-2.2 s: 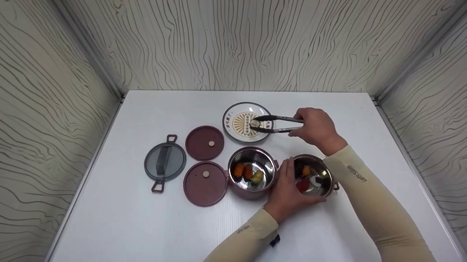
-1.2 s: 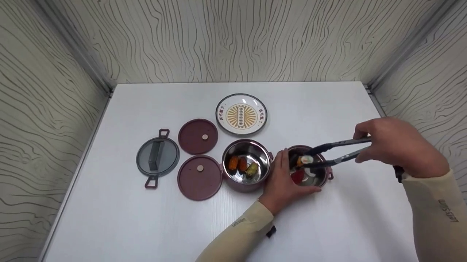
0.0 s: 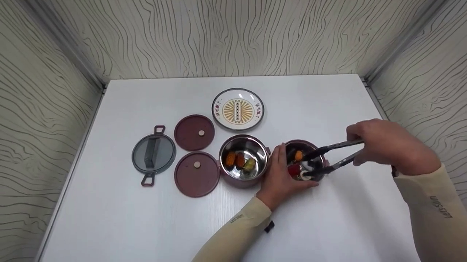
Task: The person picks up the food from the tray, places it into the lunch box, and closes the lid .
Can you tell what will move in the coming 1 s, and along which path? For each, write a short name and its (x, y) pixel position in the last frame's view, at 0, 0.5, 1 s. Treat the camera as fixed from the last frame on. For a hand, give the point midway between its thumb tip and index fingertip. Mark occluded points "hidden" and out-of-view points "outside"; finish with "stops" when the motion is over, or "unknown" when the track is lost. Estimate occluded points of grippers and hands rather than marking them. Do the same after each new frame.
black-tipped metal tongs: (339, 155) (340, 132) (320, 112)
right hand: (362, 163) (359, 141) (336, 124)

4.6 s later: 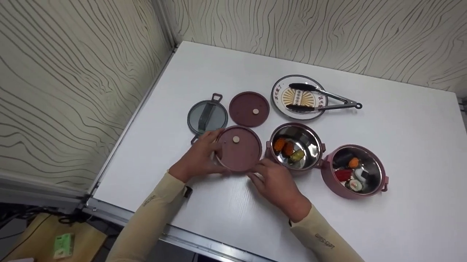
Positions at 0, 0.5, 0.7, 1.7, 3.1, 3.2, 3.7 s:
maroon inner lid: (238, 149) (271, 134) (289, 135) (297, 147) stops
left hand: (233, 171) (254, 156) (270, 155) (279, 165) (264, 119) (261, 121) (265, 116)
right hand: (257, 178) (290, 145) (305, 146) (311, 161) (315, 149) (312, 148) (309, 151)

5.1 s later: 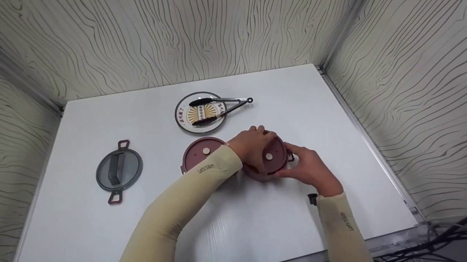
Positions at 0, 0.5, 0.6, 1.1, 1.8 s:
maroon inner lid: (266, 153) (268, 155) (268, 155) (268, 155) (273, 146)
maroon steel-lined lunch box tier: (266, 160) (266, 160) (266, 160) (266, 160) (272, 153)
left hand: (278, 162) (282, 164) (281, 164) (282, 162) (282, 152)
right hand: (284, 164) (286, 166) (285, 166) (287, 160) (294, 148)

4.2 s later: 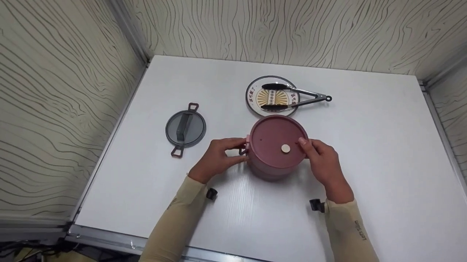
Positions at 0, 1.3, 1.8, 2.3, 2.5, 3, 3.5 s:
left hand: (256, 155) (254, 160) (256, 164) (257, 164) (256, 164) (250, 155) (192, 129)
right hand: (305, 147) (308, 165) (304, 166) (303, 163) (300, 163) (306, 157) (313, 149)

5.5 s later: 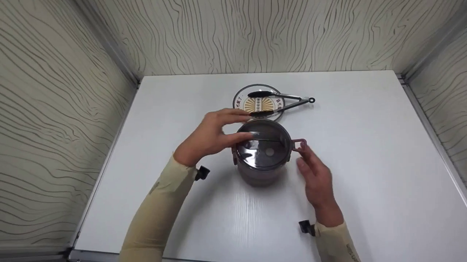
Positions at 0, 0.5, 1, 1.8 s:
left hand: (257, 139) (240, 152) (239, 160) (243, 162)
right hand: (303, 156) (307, 144) (305, 151) (299, 160)

